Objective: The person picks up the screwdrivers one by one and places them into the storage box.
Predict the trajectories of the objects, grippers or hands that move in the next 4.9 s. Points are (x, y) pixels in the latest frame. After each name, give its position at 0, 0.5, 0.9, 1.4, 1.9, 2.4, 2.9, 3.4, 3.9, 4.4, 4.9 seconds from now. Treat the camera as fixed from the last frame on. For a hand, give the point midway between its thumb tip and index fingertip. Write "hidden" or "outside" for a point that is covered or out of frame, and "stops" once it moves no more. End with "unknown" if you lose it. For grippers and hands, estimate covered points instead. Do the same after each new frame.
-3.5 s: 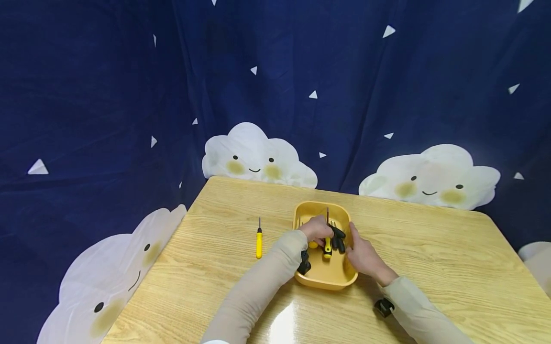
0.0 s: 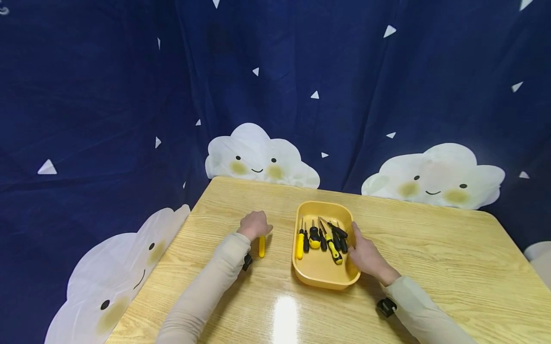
slim yellow screwdriver with black collar: (263, 242) (262, 244) (261, 243) (264, 242) (266, 238) (273, 233) (279, 228) (287, 226) (296, 225) (308, 224) (318, 225)
left hand: (270, 229) (271, 237) (272, 233) (273, 236) (275, 232) (282, 225) (289, 220) (297, 215) (306, 212) (317, 212) (326, 212)

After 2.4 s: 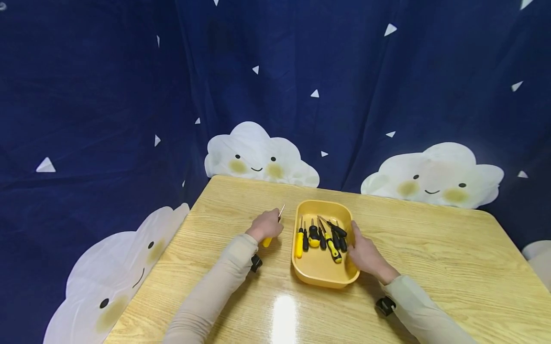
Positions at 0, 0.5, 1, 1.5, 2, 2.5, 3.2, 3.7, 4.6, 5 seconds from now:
slim yellow screwdriver with black collar: (272, 232) (279, 227) (286, 225) (296, 224) (307, 223) (317, 224) (328, 229) (329, 234) (329, 239) (332, 241)
left hand: (281, 224) (288, 219) (296, 214) (306, 211) (316, 211) (325, 211) (335, 219) (337, 223) (336, 231) (337, 232)

